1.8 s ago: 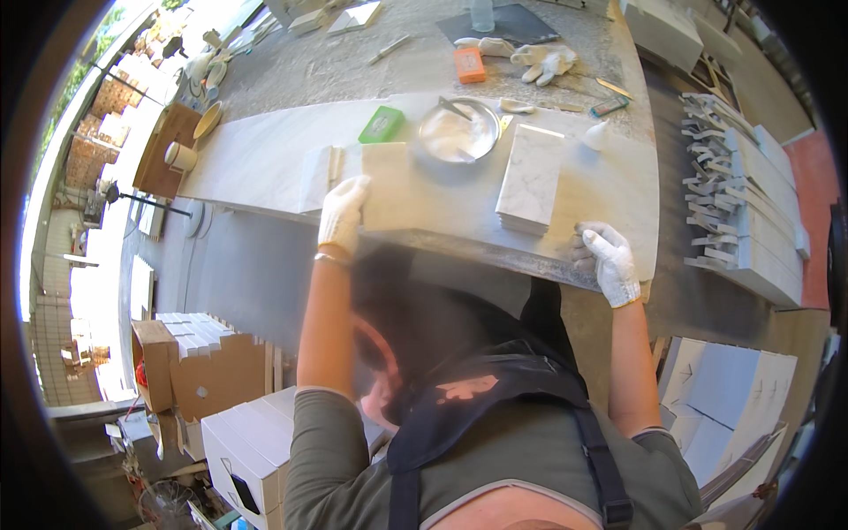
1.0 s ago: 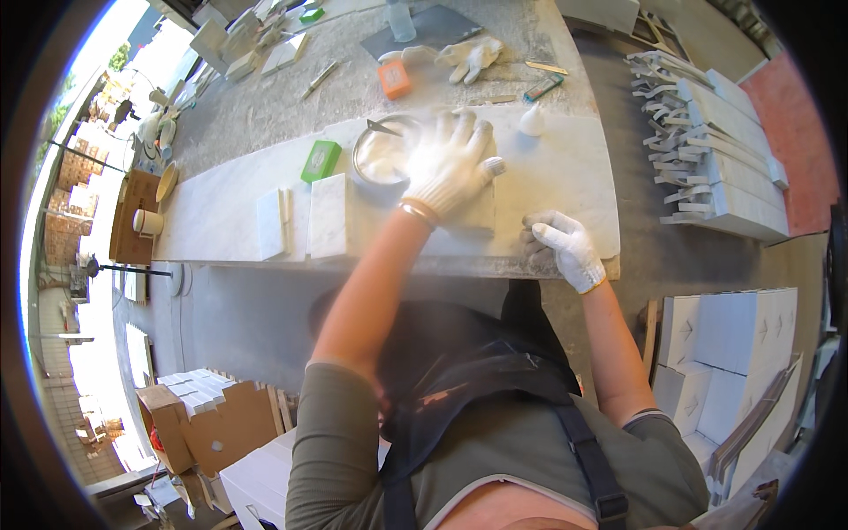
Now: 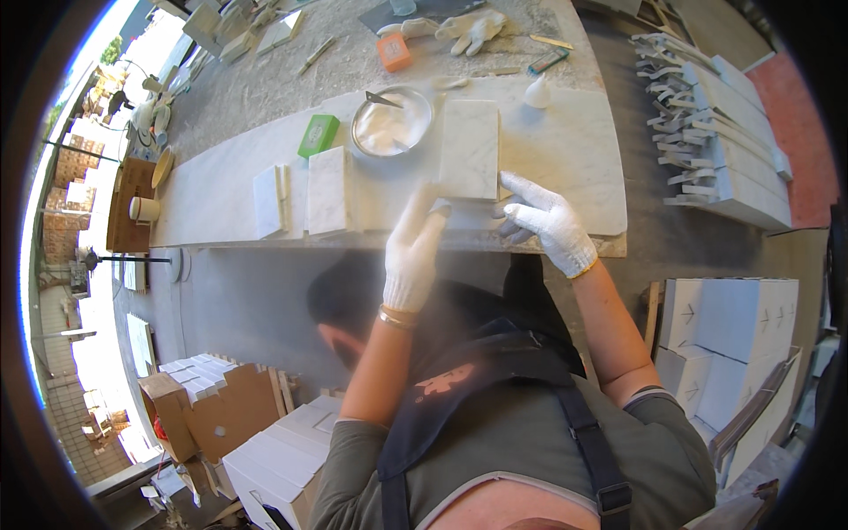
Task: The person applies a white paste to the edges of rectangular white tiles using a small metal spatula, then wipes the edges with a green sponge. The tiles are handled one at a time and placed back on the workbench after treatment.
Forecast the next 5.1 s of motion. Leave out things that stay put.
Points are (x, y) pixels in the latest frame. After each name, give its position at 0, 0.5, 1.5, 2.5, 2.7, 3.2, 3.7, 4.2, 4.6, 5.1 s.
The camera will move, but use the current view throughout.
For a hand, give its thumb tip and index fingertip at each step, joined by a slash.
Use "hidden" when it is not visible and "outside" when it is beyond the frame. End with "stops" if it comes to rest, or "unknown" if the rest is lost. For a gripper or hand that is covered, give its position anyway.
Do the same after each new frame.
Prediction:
white marble tile: (469, 150) (482, 195) (416, 197) (326, 190) stops
left hand: (440, 216)/(424, 184) (437, 219)/(450, 205) (403, 226)/(403, 205) (344, 174)/(336, 155) (438, 156)/(429, 127) (515, 211)/(515, 168) (412, 207)/(395, 187) (505, 177)/(451, 125) (483, 178)/(464, 132) (494, 204)/(480, 176)
right hand: (512, 208)/(501, 178) (529, 204)/(506, 216) (543, 212)/(531, 187) (550, 202)/(537, 189) (548, 203)/(536, 187) (549, 204)/(533, 190) (548, 204)/(535, 189) (549, 202)/(534, 189) (549, 205)/(533, 191) (526, 93)/(516, 79)

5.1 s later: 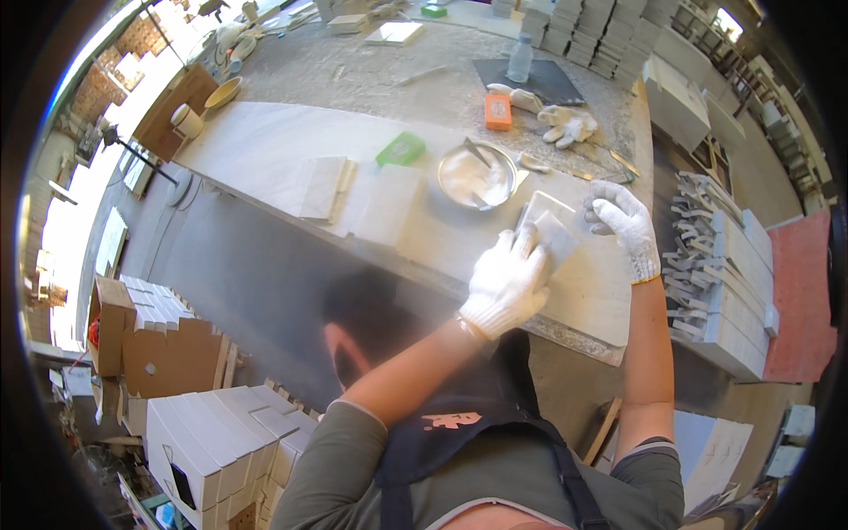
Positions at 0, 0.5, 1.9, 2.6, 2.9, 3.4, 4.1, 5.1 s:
white marble tile: (546, 232) (539, 232) (540, 236) (544, 236) (546, 236) (567, 287) (545, 329) (560, 319)
metal bowl of white paste: (477, 176) (476, 177) (619, 291) (607, 280) stops
small metal spatula: (480, 200) (480, 200) (480, 200) (480, 200) (480, 200) (480, 200) (480, 200) (601, 299)
left hand: (537, 287)/(536, 259) (548, 279)/(546, 250) (555, 285)/(544, 248) (568, 264)/(553, 221) (550, 275)/(536, 216) (553, 327)/(541, 240) (542, 320)/(541, 310) (559, 305)/(555, 301)
right hand: (600, 205)/(595, 188) (514, 167)/(511, 165) (647, 293)/(641, 284) (643, 271)/(636, 257) (655, 286)/(655, 275) (627, 314)/(614, 311) (620, 318)/(627, 306) (617, 307)/(614, 301)

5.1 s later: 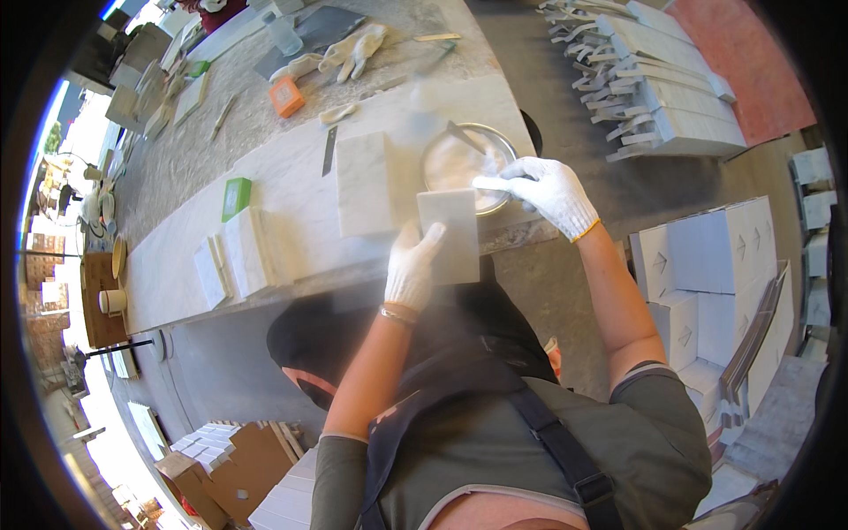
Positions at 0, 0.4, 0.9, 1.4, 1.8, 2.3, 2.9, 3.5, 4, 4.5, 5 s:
right hand: (507, 183)/(503, 178) (515, 178)/(507, 174) (517, 184)/(507, 175) (517, 184)/(508, 173) (501, 179)/(498, 173) (510, 177)/(501, 171) (515, 186)/(504, 174) (511, 184)/(501, 175) (526, 186)/(516, 177) (527, 181)/(516, 172) (494, 172)/(484, 164)

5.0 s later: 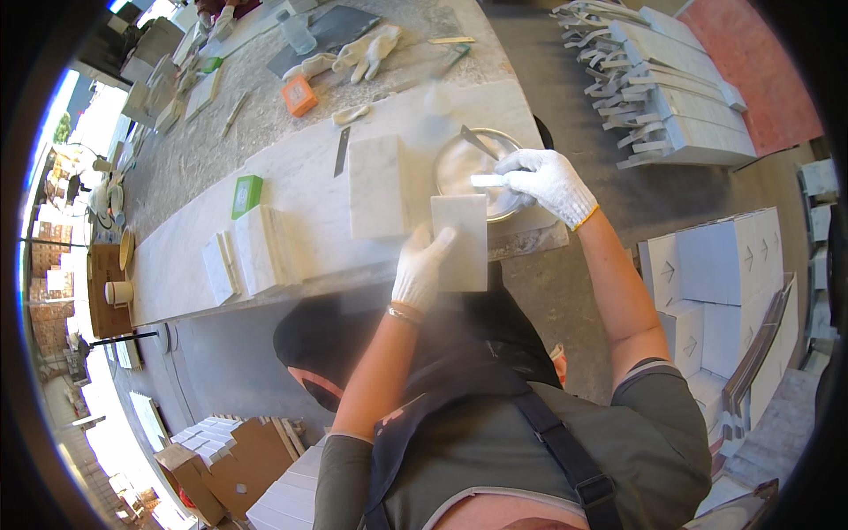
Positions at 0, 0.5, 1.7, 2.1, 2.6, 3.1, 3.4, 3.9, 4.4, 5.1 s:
small metal spatula: (490, 180) (502, 184) (501, 193) (509, 194) (511, 180) (521, 174) stops
small white squeeze bottle: (436, 101) (436, 101) (436, 101) (436, 101) (436, 101) (436, 98) (452, 77) (525, 189) (519, 197) (518, 197)
right hand: (506, 178)/(497, 170) (526, 185)/(517, 174) (527, 192)/(517, 181) (535, 193)/(524, 182) (525, 173)/(525, 168) (446, 116)/(440, 92) (451, 101)/(446, 86) (529, 203)/(521, 178) (525, 216)/(513, 189) (527, 213)/(514, 191)

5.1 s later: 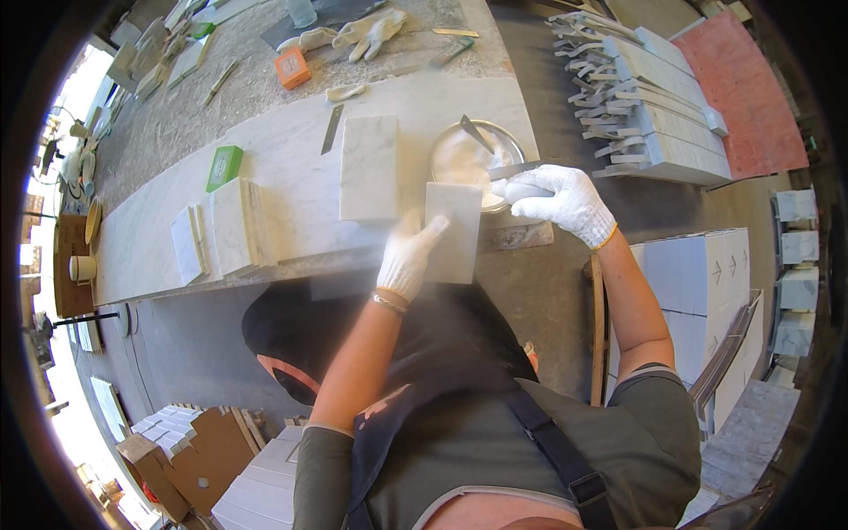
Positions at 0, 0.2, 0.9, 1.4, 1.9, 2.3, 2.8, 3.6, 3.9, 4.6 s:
small metal spatula: (514, 170) (514, 170) (514, 170) (514, 170) (514, 170) (514, 170) (506, 173) (501, 177) (500, 181) (501, 184)
small white squeeze bottle: (518, 191) (518, 190) (518, 191) (545, 122) (469, 87) (465, 92) stops
right hand: (520, 208)/(508, 186) (521, 208)/(508, 188) (520, 207)/(508, 187) (536, 135)/(533, 114) (466, 108)/(458, 93) (493, 98)/(486, 82) (526, 172)/(522, 162) (528, 176)/(522, 172) (529, 180)/(523, 173) (530, 184)/(523, 173)

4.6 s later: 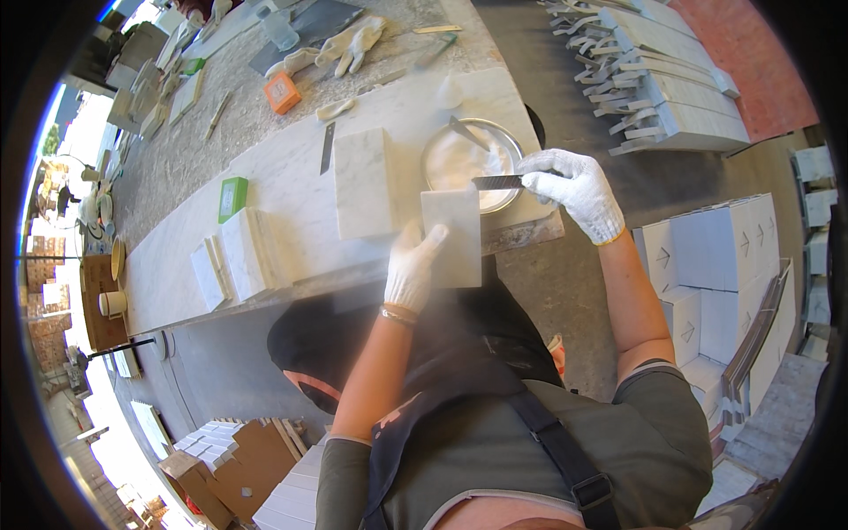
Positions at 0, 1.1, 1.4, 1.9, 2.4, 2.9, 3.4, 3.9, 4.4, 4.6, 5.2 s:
small metal spatula: (498, 183) (512, 163) (512, 163) (512, 163) (512, 163) (512, 163) (512, 163) (512, 163) (512, 163) (512, 163) (508, 171)
small white squeeze bottle: (449, 91) (450, 91) (474, 72) (519, 188) (518, 190) (516, 189) (516, 189) (529, 137) (461, 83) (454, 91) (451, 91)
right hand: (528, 179)/(521, 167) (467, 100)/(468, 81) (471, 93)/(467, 79) (527, 204)/(516, 178) (525, 205)/(514, 180) (524, 204)/(511, 181) (522, 203)/(506, 178) (532, 154)/(522, 129) (468, 99)/(459, 86) (471, 100)/(455, 85) (520, 160)/(515, 152)

